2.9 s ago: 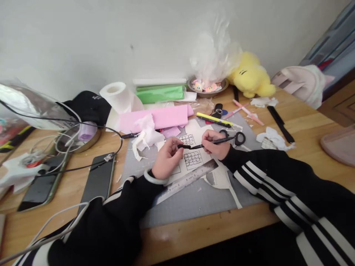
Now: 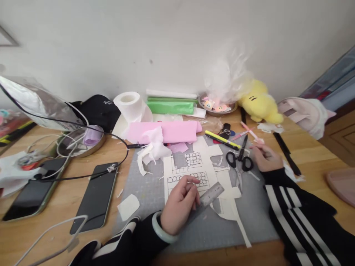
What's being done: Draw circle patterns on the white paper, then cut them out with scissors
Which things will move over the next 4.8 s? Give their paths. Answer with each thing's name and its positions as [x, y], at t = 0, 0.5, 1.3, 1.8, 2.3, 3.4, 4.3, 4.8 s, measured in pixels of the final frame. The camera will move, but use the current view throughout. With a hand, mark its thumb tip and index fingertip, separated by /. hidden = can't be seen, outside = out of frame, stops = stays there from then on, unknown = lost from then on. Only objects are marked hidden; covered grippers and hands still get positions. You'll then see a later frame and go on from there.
black-handled scissors: [239, 168] [239, 168] [239, 168] [239, 168] [239, 168] [244, 146] [237, 149] [222, 159]
left hand: [197, 185]/[198, 184] [192, 181]/[191, 183] [188, 188]/[190, 190] [207, 219]/[217, 220] [208, 222]/[218, 224] [208, 215]/[213, 206] [196, 214]/[205, 198] [202, 215]/[205, 199]
right hand: [251, 147]/[248, 148] [251, 158]/[247, 161] [240, 157]/[229, 157] [230, 152]/[223, 154] [237, 160]/[224, 155] [235, 150]/[237, 140] [220, 157]/[228, 154] [210, 174]/[218, 163]

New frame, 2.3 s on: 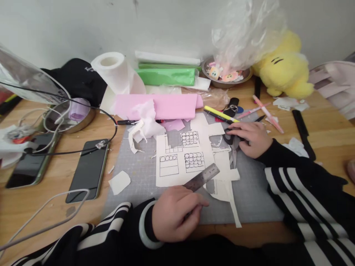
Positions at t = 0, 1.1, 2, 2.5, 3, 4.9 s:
black-handled scissors: [234, 146] [254, 125] [245, 129] [223, 140] hidden hidden
white paper with drawn circle patterns: [185, 151] [185, 151] [185, 151] [184, 152] hidden [164, 126]
left hand: [198, 206]/[209, 209] [199, 198]/[206, 190] [187, 195]/[199, 181] [194, 197]/[199, 182] [190, 188]/[196, 175] [178, 140]/[180, 165]
right hand: [242, 142]/[227, 136] [242, 130]/[246, 118] [222, 138]/[232, 135] [207, 156]/[218, 144] unknown

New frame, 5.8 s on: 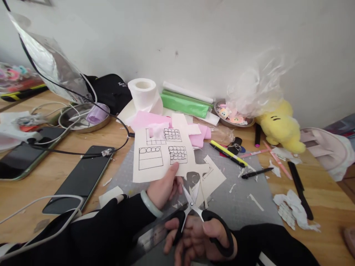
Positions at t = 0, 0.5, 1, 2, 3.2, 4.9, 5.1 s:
black-handled scissors: [192, 208] [190, 207] [189, 193] [189, 191] [194, 184] [198, 182] [198, 182]
white paper with drawn circle patterns: [165, 148] [166, 149] [165, 152] [168, 148] [173, 150] hidden [180, 153]
left hand: [178, 162]/[180, 191] [182, 162]/[186, 195] [183, 166]/[188, 188] [186, 167]/[194, 187] [189, 173]/[185, 190] unknown
right hand: [203, 228]/[166, 230] [201, 225]/[164, 228] [201, 210]/[170, 209] [192, 210]/[179, 212] [202, 190]/[182, 200] [205, 184]/[187, 201] [203, 186]/[189, 201]

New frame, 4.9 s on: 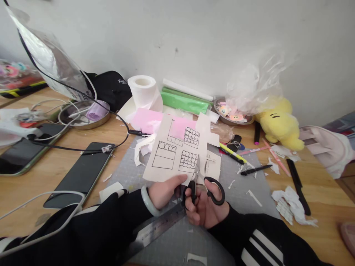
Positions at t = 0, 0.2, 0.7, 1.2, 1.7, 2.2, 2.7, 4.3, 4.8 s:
black-handled scissors: [197, 177] [197, 177] [196, 178] [200, 178] [201, 179] [200, 177] [202, 174] [191, 187] [190, 186]
white paper with drawn circle patterns: hidden [179, 149] [179, 149] [179, 149] [180, 146] [183, 148] [181, 148] [163, 148] [168, 148]
right hand: [204, 179]/[186, 195] [202, 181]/[188, 196] [198, 181]/[189, 195] [202, 177]/[193, 194] [212, 180]/[186, 201] [210, 194]/[177, 196] [207, 189]/[190, 199] [197, 200]/[193, 214] [201, 205]/[188, 216]

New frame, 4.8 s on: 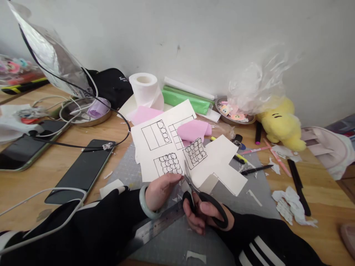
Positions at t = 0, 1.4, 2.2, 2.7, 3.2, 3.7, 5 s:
black-handled scissors: [190, 184] [191, 180] [198, 176] [196, 172] [203, 173] [209, 173] [205, 174]
white paper with drawn circle patterns: [169, 146] [172, 150] [174, 154] [173, 140] [174, 144] [179, 146] [186, 152]
left hand: [183, 174]/[197, 170] [185, 174]/[192, 171] [187, 182]/[191, 194] [180, 157]/[189, 166] [182, 159]/[187, 167] [184, 163]/[186, 178] [184, 167]/[182, 185]
right hand: [202, 203]/[189, 214] [197, 193]/[192, 206] [215, 190]/[194, 210] [209, 185]/[197, 202] unknown

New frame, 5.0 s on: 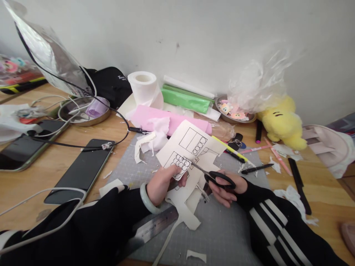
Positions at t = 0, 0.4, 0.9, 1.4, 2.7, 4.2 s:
black-handled scissors: [205, 173] [206, 176] [204, 176] [206, 178] [203, 172] [203, 180]
white paper with drawn circle patterns: [186, 151] [190, 158] [189, 158] [191, 163] [176, 156] [180, 170]
left hand: [184, 167]/[182, 184] [186, 173]/[182, 191] [184, 173]/[182, 188] [187, 179]/[183, 196] [173, 153]/[175, 167] [192, 168]/[185, 187]
right hand: [215, 178]/[219, 192] [217, 179]/[222, 196] [214, 183]/[220, 195] [216, 184]/[224, 199] [213, 178]/[220, 193] [211, 190]/[218, 203]

